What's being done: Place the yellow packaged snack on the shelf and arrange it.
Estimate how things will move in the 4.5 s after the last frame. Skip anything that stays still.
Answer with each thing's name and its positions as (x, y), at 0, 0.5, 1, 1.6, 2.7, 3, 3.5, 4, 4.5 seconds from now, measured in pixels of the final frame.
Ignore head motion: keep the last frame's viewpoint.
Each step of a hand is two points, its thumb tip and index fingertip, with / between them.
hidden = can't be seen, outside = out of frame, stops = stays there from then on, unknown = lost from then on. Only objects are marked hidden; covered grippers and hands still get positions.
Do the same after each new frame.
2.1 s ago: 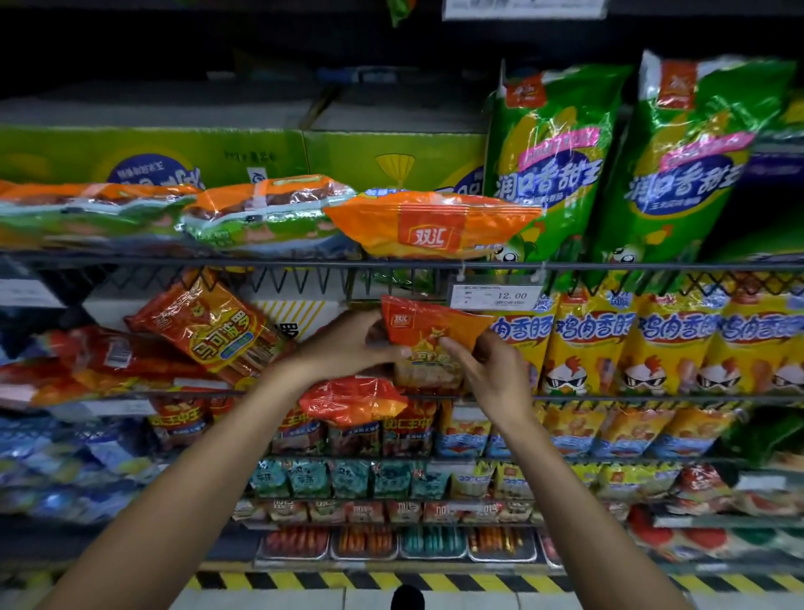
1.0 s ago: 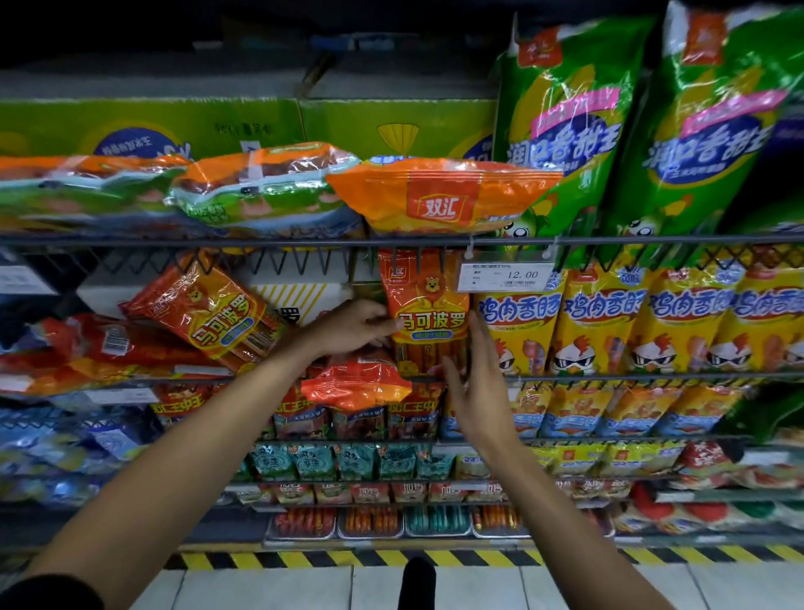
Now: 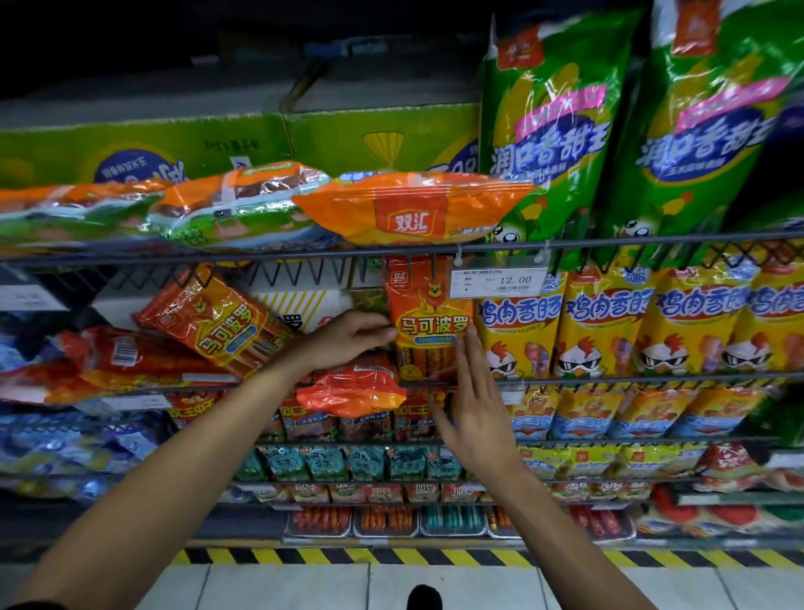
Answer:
orange-yellow sausage pack: (352, 389) (352, 389) (352, 389) (362, 373) (359, 353) (374, 360) (316, 357) (278, 366) (305, 341)
left hand: (392, 332)/(399, 334) (370, 339)/(382, 325) (315, 401)/(343, 361) (336, 387)/(342, 353) (334, 370)/(329, 330) (295, 405)/(303, 395) (318, 383)/(326, 364) (274, 373)/(274, 351) (296, 363)/(293, 342)
right hand: (430, 397)/(465, 341) (437, 408)/(467, 347) (394, 418)/(404, 354) (378, 384)/(376, 371) (356, 372)/(394, 346) (391, 371)/(421, 358) (362, 382)/(340, 385) (347, 389)/(370, 341) (322, 355)/(333, 328)

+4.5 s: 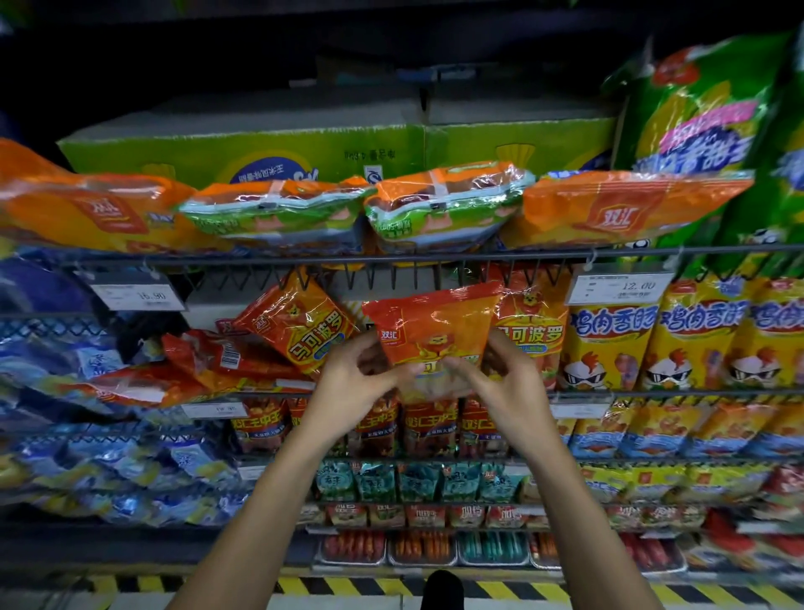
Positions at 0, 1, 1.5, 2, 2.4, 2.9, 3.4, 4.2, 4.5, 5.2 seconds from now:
orange-yellow sausage pack: (433, 342) (441, 327) (445, 329) stops
orange-yellow sausage pack: (301, 327) (301, 327) (301, 327) (301, 327) (301, 327) (301, 327) (309, 327) (338, 336) (350, 336) (357, 328)
left hand: (419, 365)/(413, 345) (432, 357)/(423, 334) (435, 368)/(433, 349) (427, 368)/(430, 349) (437, 368)/(412, 325) (408, 375)/(410, 338) (324, 406)/(306, 356) (323, 373)/(288, 338) (333, 366)/(330, 333) (340, 356)/(336, 323)
right hand: (449, 357)/(452, 332) (443, 383)/(481, 338) (438, 393)/(470, 348) (448, 397)/(478, 347) (447, 406)/(479, 352) (459, 402)/(482, 353) (342, 364)/(358, 321) (371, 358)/(374, 341) (373, 367)/(384, 337) (381, 370)/(392, 335)

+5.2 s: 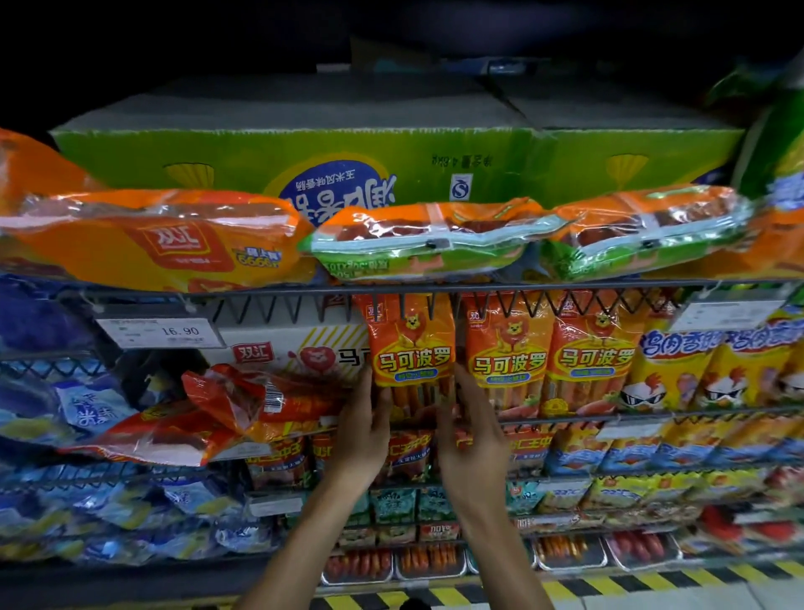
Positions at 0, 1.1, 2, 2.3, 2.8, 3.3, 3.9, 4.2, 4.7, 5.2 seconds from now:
orange-yellow sausage pack: (268, 402) (268, 402) (268, 402) (268, 402) (283, 396) (321, 385) (368, 382) (410, 424) (376, 417) (349, 433)
left hand: (390, 386)/(382, 348) (405, 402)/(377, 351) (385, 467)/(387, 411) (267, 517)/(256, 459) (255, 522)/(231, 455) (316, 472)/(259, 399) (335, 427)/(298, 358) (327, 474)/(332, 451) (367, 449)/(356, 406) (341, 438)/(329, 399)
right hand: (446, 404)/(458, 364) (421, 425)/(461, 373) (424, 464)/(438, 402) (330, 487)/(329, 416) (303, 431)/(309, 384) (338, 395)/(353, 389) (354, 404)/(364, 380) (415, 448)/(426, 448) (429, 456)/(392, 438) (418, 456)/(441, 418)

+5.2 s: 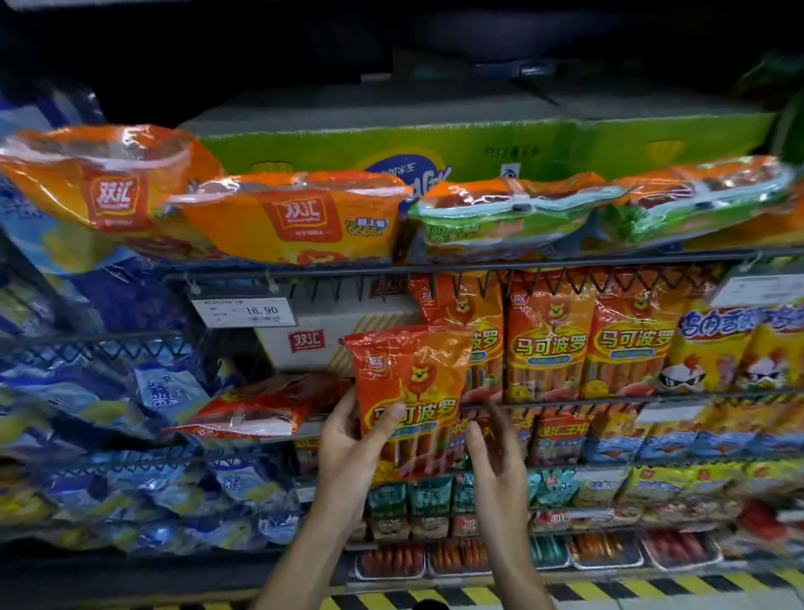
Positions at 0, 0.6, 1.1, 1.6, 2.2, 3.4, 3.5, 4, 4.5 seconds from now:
orange-yellow sausage pack: (410, 402) (396, 360) (397, 353) (381, 340) (384, 338) stops
left hand: (409, 401)/(389, 373) (368, 371)/(361, 332) (373, 350)/(349, 316) (369, 386)/(335, 339) (373, 385)/(340, 331) (374, 442)/(383, 397) (350, 452)/(359, 408) (230, 446)/(214, 404) (213, 427)/(211, 387)
right hand: (472, 427)/(490, 393) (423, 387)/(437, 352) (418, 375)/(437, 339) (380, 398)/(397, 352) (393, 393)/(400, 346) (423, 412)/(431, 364) (409, 421)/(416, 367) (292, 448)/(297, 377) (280, 431)/(286, 381)

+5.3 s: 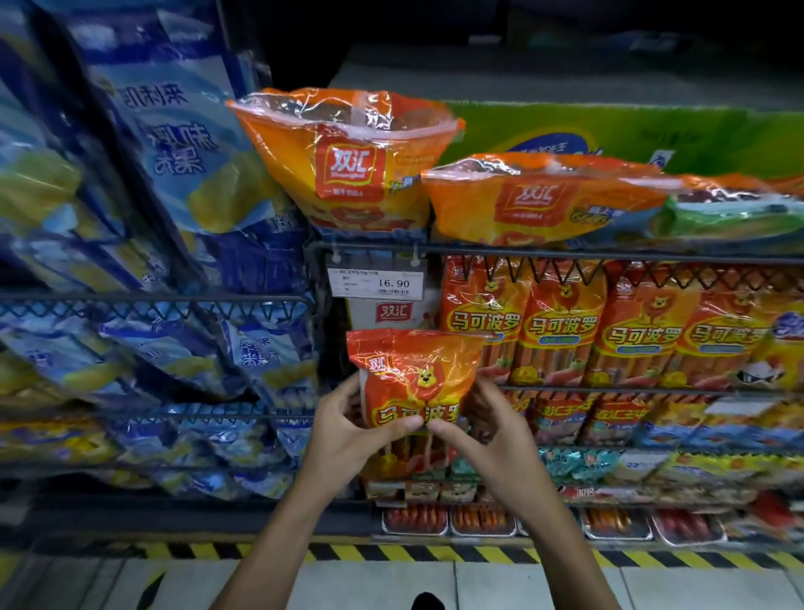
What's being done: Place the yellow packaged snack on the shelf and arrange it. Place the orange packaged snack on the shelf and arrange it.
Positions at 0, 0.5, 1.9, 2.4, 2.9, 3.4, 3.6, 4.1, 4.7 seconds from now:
orange-yellow sausage pack: (415, 400) (400, 341) (391, 318) stops
left hand: (419, 425)/(397, 382) (386, 362)/(371, 326) (374, 342)/(364, 321) (373, 354)/(347, 308) (374, 374)/(375, 335) (373, 406)/(374, 365) (374, 413)/(373, 366) (368, 425)/(372, 387) (386, 424)/(381, 333)
right hand: (431, 423)/(447, 365) (411, 362)/(434, 351) (398, 383)/(424, 338) (393, 389)/(412, 338) (393, 397)/(416, 348) (389, 400)/(417, 355) (393, 406)/(416, 357) (489, 445)/(486, 393) (557, 437)/(547, 351)

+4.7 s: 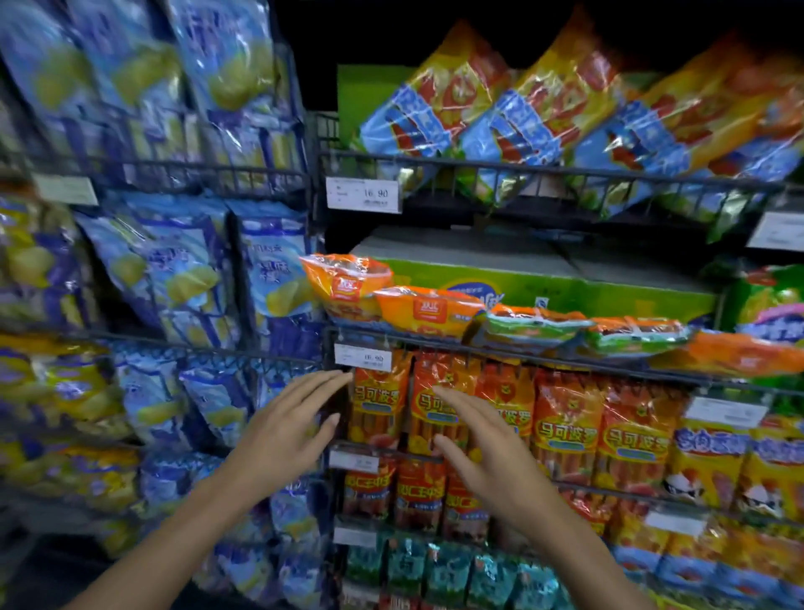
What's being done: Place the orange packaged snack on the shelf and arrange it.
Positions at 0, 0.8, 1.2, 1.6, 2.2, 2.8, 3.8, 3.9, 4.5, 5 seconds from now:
orange and blue lion snack bag: (348, 288) (353, 291) (354, 290) (357, 289) (366, 279) stops
orange and blue lion snack bag: (428, 312) (428, 312) (428, 312) (428, 312) (428, 312) (428, 312) (428, 312) (428, 312) (432, 311) (434, 289)
left hand: (341, 417)/(351, 373) (331, 318)/(325, 268) (339, 313)/(343, 272) (341, 314)/(345, 278) (346, 290)/(346, 262) (341, 287)/(334, 251) (346, 321)/(354, 274) (348, 321)/(359, 278) (401, 339)/(409, 280) (417, 295)/(421, 273)
right hand: (437, 442)/(434, 388) (354, 306)/(370, 256) (350, 299)/(378, 268) (342, 286)/(382, 276) (372, 270)/(389, 292) (377, 269)/(391, 300) (416, 252)/(436, 291) (428, 263)/(448, 289) (447, 320)/(457, 307) (453, 275)/(467, 282)

